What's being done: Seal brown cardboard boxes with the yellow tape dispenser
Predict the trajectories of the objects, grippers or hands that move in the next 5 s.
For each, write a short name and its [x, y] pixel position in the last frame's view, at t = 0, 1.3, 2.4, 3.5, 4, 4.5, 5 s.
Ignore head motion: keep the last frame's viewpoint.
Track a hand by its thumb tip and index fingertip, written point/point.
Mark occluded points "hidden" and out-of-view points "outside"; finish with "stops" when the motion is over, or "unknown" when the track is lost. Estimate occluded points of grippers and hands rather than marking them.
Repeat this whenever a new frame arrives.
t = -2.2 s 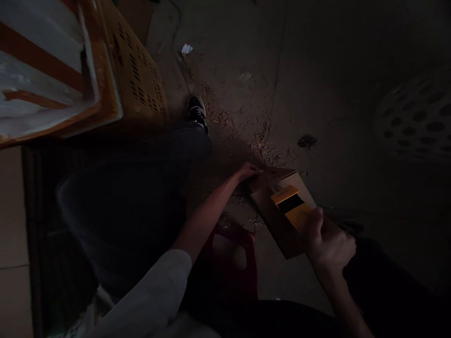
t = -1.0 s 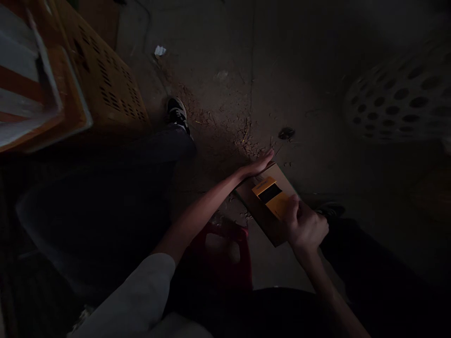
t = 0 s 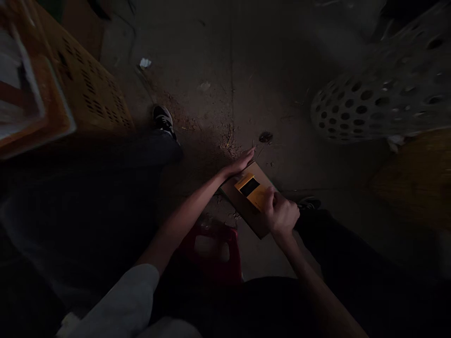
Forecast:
yellow tape dispenser: [252, 192] [268, 215] [270, 219] [272, 225] [299, 260] [299, 264] [276, 235]
brown cardboard box: [248, 201] [253, 206] stops
left hand: [252, 152]/[256, 149] [260, 171]/[266, 165] [271, 182]/[265, 181] [276, 190]/[268, 188] stops
right hand: [270, 189]/[268, 202] [281, 214]/[283, 225] [280, 220]/[282, 229] [283, 225]/[284, 232] [307, 266]/[309, 272] [306, 267]/[310, 275] [278, 234]/[281, 235]

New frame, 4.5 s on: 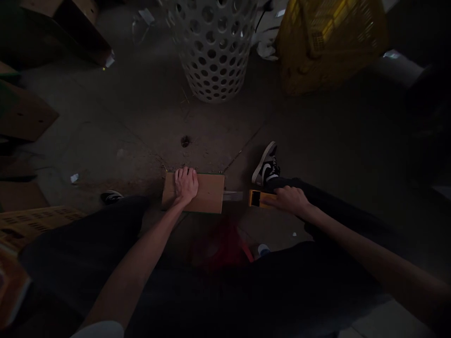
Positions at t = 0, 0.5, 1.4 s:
yellow tape dispenser: [261, 199] [235, 195] [234, 200]
right hand: [263, 197]/[278, 199] [232, 194]/[241, 192] [232, 194]/[229, 194]

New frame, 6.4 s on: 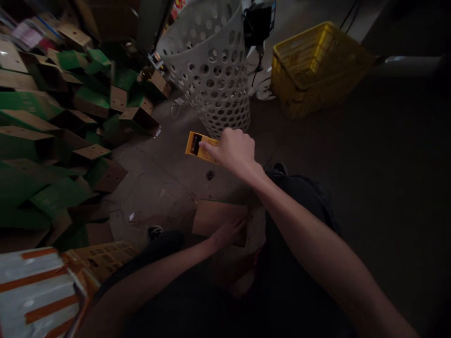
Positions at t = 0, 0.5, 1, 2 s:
yellow tape dispenser: [202, 146] [200, 151] [217, 201] [221, 205]
left hand: [239, 233]/[245, 227] [251, 253]/[248, 230] [240, 242]/[240, 226] [215, 232]/[216, 219]
right hand: [204, 140]/[222, 140] [201, 145]/[219, 143] [217, 195]/[231, 205] [221, 200]/[234, 208]

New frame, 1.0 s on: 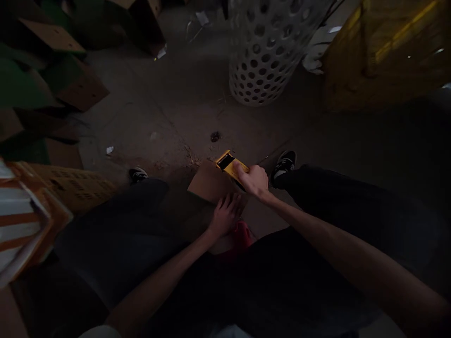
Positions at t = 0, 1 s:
left hand: [238, 212]/[242, 199] [216, 197]/[220, 184]

